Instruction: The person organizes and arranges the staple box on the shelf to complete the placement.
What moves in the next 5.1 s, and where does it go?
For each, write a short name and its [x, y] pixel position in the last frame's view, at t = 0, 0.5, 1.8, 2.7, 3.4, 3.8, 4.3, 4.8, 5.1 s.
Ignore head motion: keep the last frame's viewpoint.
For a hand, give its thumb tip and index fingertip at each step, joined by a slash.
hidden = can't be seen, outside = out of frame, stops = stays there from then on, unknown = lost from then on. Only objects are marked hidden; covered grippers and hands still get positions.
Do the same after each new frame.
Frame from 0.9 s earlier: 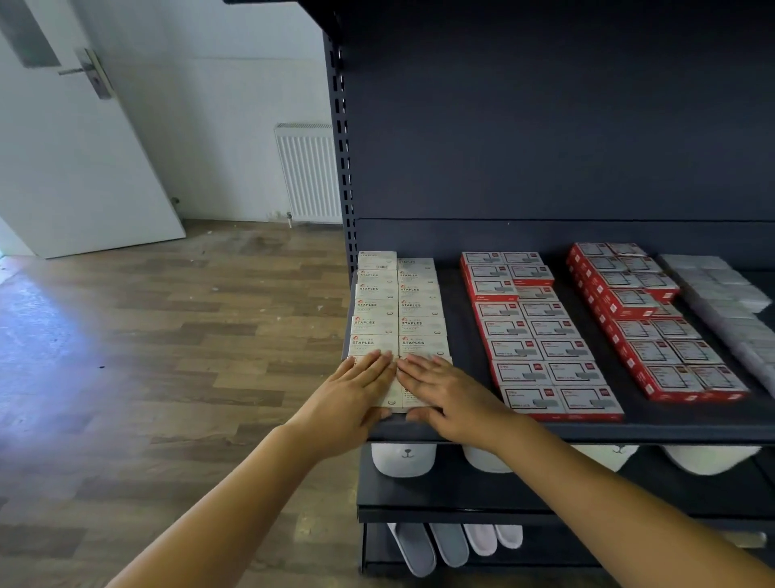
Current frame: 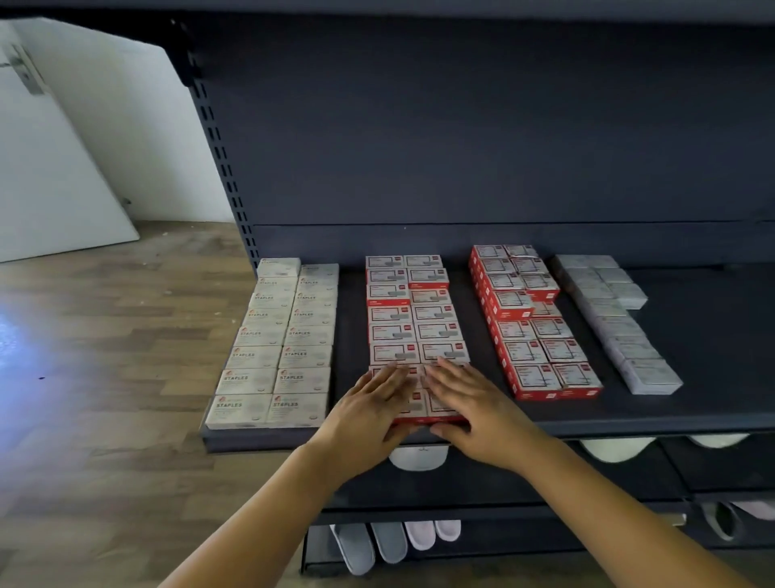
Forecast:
left hand: [414, 425]/[407, 389] [411, 419]/[411, 393] [382, 286]/[380, 278] [382, 297]/[368, 272] [499, 363]/[488, 315] [539, 385]/[551, 353] [527, 383]/[546, 349] [518, 298]/[499, 277] [508, 293]/[501, 277]
right hand: [422, 427]/[419, 363] [441, 411]/[433, 361] [439, 294]/[436, 276] [426, 292]/[428, 279] [514, 375]/[501, 350] [568, 395]/[554, 363] [570, 411]/[552, 377] [556, 306]/[556, 287] [544, 282]/[550, 261]

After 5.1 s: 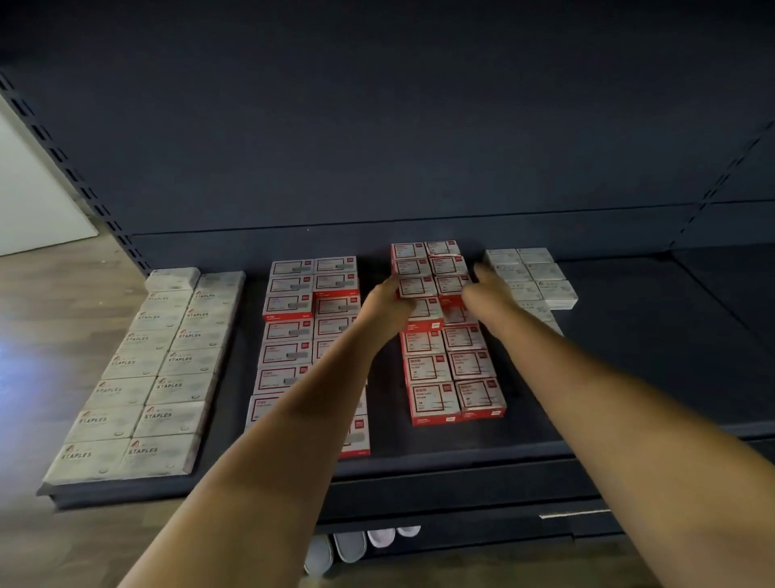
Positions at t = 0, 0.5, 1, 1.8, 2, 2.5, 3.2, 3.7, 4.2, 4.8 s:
small white staple box pack: [560, 378] [560, 378] [560, 378] [559, 379] [560, 382] [619, 386] [568, 330] stops
left hand: [415, 301]/[412, 281] [419, 302]/[410, 260] [548, 394]/[542, 351] [556, 400]/[544, 344] [560, 402]/[543, 348] [599, 406]/[584, 353] [535, 346]/[518, 303] [543, 345]/[522, 296] [542, 295]/[497, 262] [506, 284]/[493, 255]
right hand: [459, 285]/[470, 260] [451, 303]/[448, 266] [574, 409]/[539, 383] [566, 401]/[547, 341] [566, 404]/[547, 346] [624, 413]/[602, 344] [577, 346]/[560, 308] [574, 344]/[559, 305] [571, 294]/[575, 270] [557, 287]/[541, 269]

